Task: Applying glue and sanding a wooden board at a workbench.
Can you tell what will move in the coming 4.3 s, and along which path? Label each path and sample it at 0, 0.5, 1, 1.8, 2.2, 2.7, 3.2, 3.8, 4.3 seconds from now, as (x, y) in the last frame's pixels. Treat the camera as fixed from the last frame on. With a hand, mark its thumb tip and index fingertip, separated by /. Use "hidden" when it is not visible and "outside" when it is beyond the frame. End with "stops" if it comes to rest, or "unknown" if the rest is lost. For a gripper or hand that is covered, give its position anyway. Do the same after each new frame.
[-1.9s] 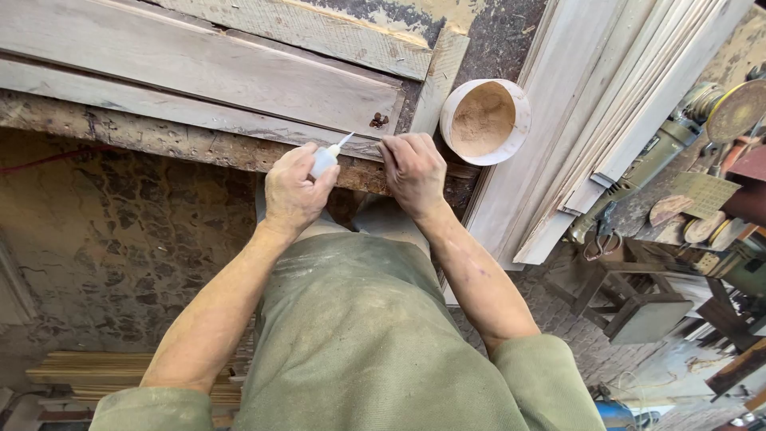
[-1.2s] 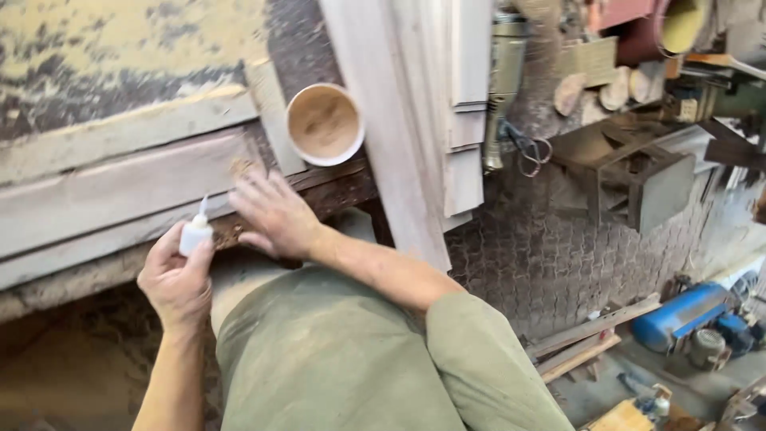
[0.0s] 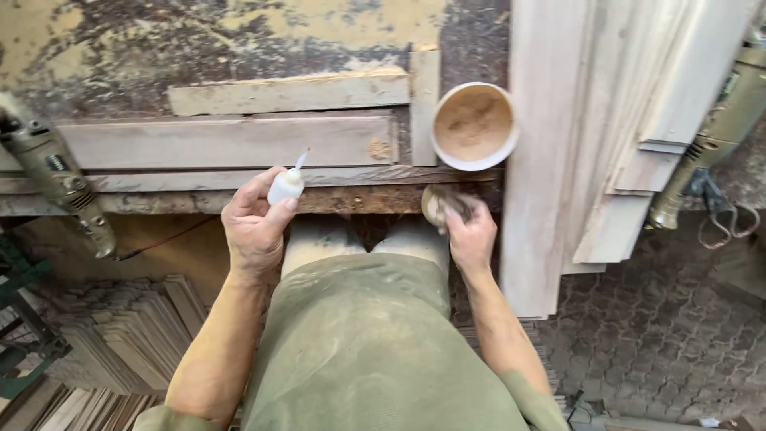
small white glue bottle: (286, 186) (264, 191) (321, 168) (335, 167) (354, 170) (382, 180) stops
round hand sanding pad: (440, 206) (466, 177) (407, 168) (417, 154) (382, 186) (478, 195) stops
left hand: (292, 201)/(279, 173) (264, 206)/(264, 182) (320, 180)/(324, 158) (332, 179)/(336, 160) (357, 182)/(355, 159) (386, 190)/(375, 179) (381, 189)/(368, 183) (380, 188)/(373, 175) (381, 188)/(367, 187)
right hand: (453, 209)/(464, 197) (458, 191)/(466, 172) (402, 183)/(403, 165) (403, 174)/(402, 154) (394, 195)/(387, 182) (468, 205)/(481, 186) (466, 205)/(478, 185) (505, 159)/(518, 151) (514, 135)/(515, 141)

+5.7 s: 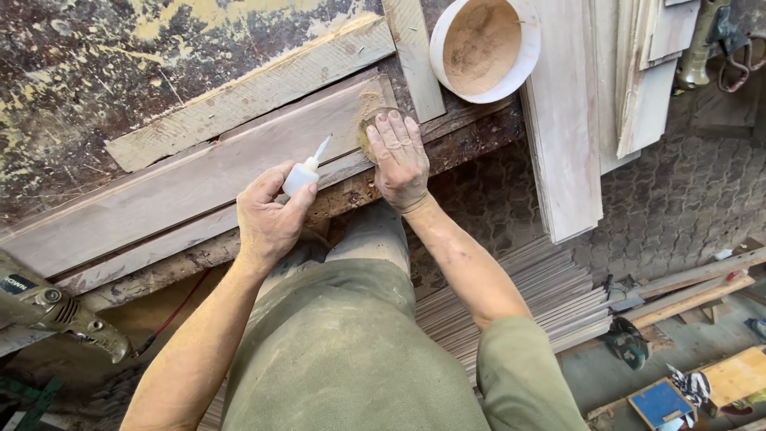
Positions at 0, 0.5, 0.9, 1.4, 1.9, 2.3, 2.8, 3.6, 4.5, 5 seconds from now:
small white glue bottle: (303, 176) (299, 171) (286, 175) (293, 175) (321, 166) (332, 152) (346, 155) (335, 160) stops
round hand sanding pad: (376, 132) (371, 130) (359, 127) (331, 137) hidden hidden hidden hidden hidden hidden
left hand: (310, 186)/(302, 167) (309, 181)/(301, 161) (296, 182)/(285, 158) (301, 186)/(289, 161) (329, 175)/(319, 153) (339, 162)/(328, 141) (354, 162)/(342, 156) (345, 167)/(334, 158) (346, 161)/(335, 154) (344, 164)/(333, 149)
right hand: (384, 142)/(376, 125) (377, 145)/(362, 124) (368, 139)/(352, 120) (344, 149)/(331, 127) (327, 185)/(313, 157) (356, 161)/(348, 141) (463, 127)/(469, 107) (462, 128)/(476, 96) stops

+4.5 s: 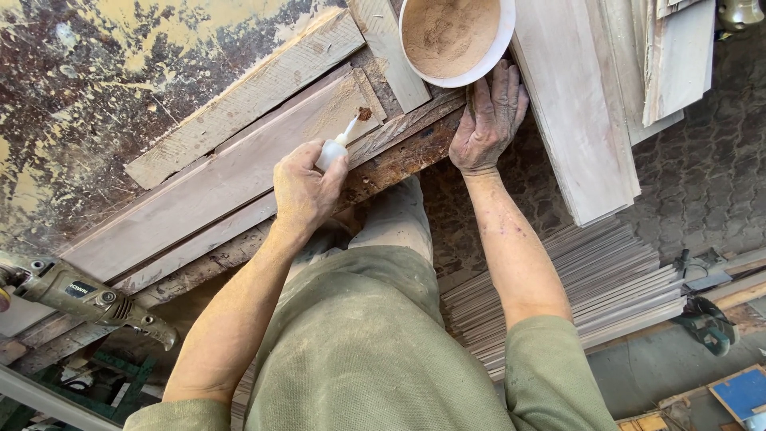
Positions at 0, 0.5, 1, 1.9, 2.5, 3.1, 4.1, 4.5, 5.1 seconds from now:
small white glue bottle: (332, 152) (331, 154) (332, 157) (343, 153) (378, 128) (397, 71) hidden hidden hidden
white tub of wood powder: (456, 34) (456, 34) (456, 34) (456, 34) (456, 34) (402, 115) (538, 266) stops
round hand sanding pad: hidden hidden hidden hidden (433, 167) (418, 192) (403, 190) (359, 113) (341, 50)
angle grinder with yellow-rimmed sanding disc: (86, 298) (86, 298) (86, 298) (86, 298) (86, 298) (86, 298) (86, 298) (112, 300) (159, 259)
left hand: (342, 156)/(333, 149) (341, 159)/(331, 145) (339, 163)/(328, 158) (349, 157)/(340, 154) (382, 146)/(368, 110) (323, 132)/(297, 107) (298, 276)/(297, 278) (187, 308)/(180, 316) (163, 271)/(136, 276)
right hand: (467, 105)/(481, 68) (467, 106)/(481, 70) (467, 104)/(481, 69) (467, 101)/(480, 69) (447, 148)/(440, 134) (432, 153)/(417, 145) (425, 160)/(419, 137) (393, 147)/(374, 114) (310, 279)/(302, 257)

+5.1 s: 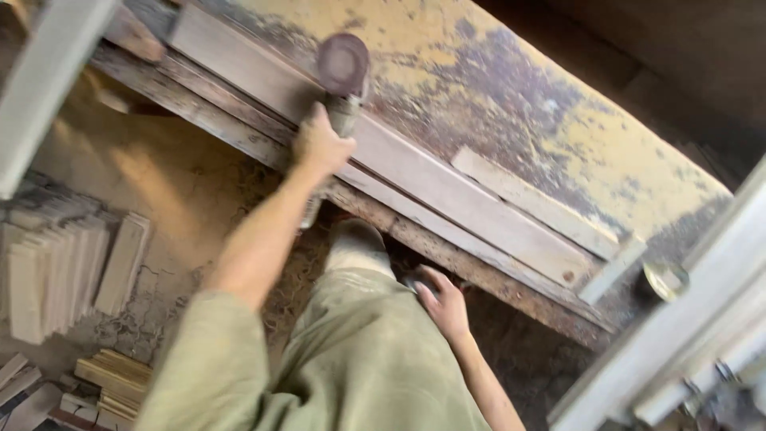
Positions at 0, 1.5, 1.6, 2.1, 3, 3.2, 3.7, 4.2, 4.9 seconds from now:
angle grinder with yellow-rimmed sanding disc: (335, 126) (447, 252) (461, 251) (474, 257) (466, 254) (471, 262) (418, 231) (474, 257) (487, 259)
left hand: (348, 143)/(322, 112) (415, 319)/(408, 291) (419, 318)/(415, 285) (431, 320)/(417, 300) (407, 311)/(411, 282) (403, 307)/(405, 280) (391, 306)/(377, 289) (453, 314)/(436, 306) (477, 321)/(458, 315)
right hand: (418, 287)/(424, 268) (466, 276)/(457, 257) (483, 282)/(469, 258) (504, 290)/(491, 262) (476, 283)/(468, 259) (477, 285)/(473, 261) (431, 256)/(431, 242) (502, 287)/(501, 271) (527, 295)/(528, 278)

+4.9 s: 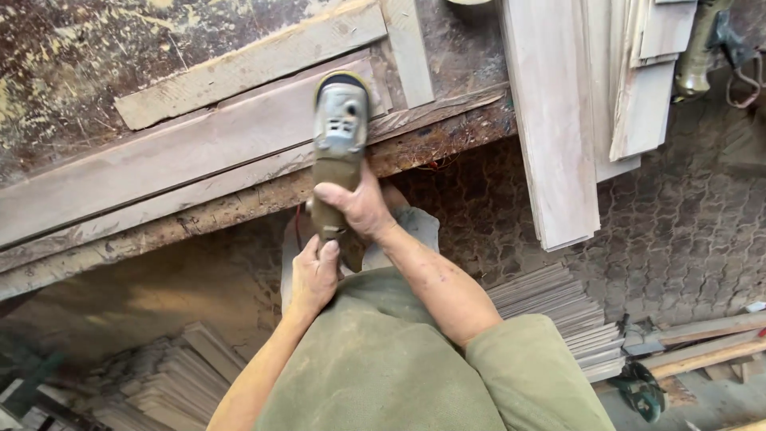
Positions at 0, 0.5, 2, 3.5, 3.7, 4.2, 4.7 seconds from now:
angle grinder with yellow-rimmed sanding disc: (339, 156) (326, 160) (282, 157) outside (35, 302) (249, 174) (233, 205)
left hand: (335, 244)/(335, 245) (334, 241)/(334, 246) (299, 240)/(306, 246) (40, 374)/(83, 363) (92, 361)/(138, 359) (255, 263)/(266, 261) (232, 281)/(244, 277)
right hand: (320, 192)/(326, 164) (317, 194)/(326, 162) (265, 194)/(279, 167) outside (12, 349)/(29, 313) (239, 204)/(246, 197) (222, 226)/(232, 211)

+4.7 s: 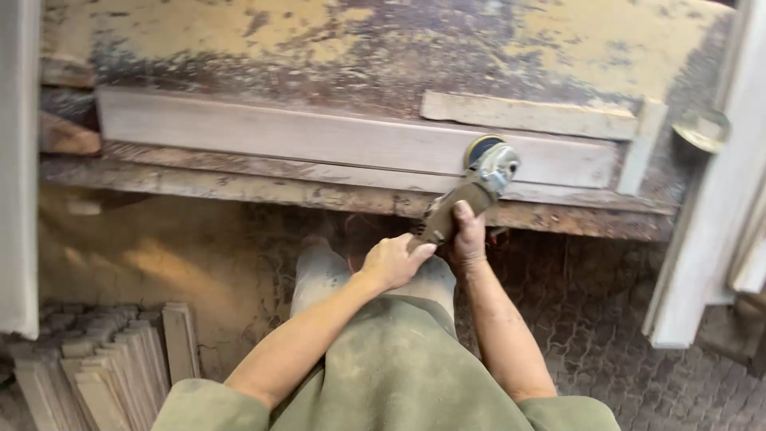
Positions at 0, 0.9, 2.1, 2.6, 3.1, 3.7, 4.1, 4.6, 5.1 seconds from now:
angle grinder with yellow-rimmed sanding disc: (470, 194) (222, 174) (573, 196) (288, 177) (183, 176) (158, 192) (371, 207) (540, 200) (244, 192)
left hand: (432, 247)/(414, 249) (229, 253)/(247, 270) (535, 245)/(505, 244) (282, 255)/(289, 267) (212, 254)/(234, 270) (196, 263)/(219, 273) (356, 277)/(350, 284) (505, 251)/(479, 251) (244, 272)/(259, 286)
right hand: (462, 204)/(450, 196) (188, 207)/(209, 183) (578, 204)/(552, 194) (268, 205)/(272, 195) (160, 207)/(179, 188) (129, 224)/(151, 205) (359, 228)/(360, 214) (543, 208)/(521, 198) (216, 223)/(230, 203)

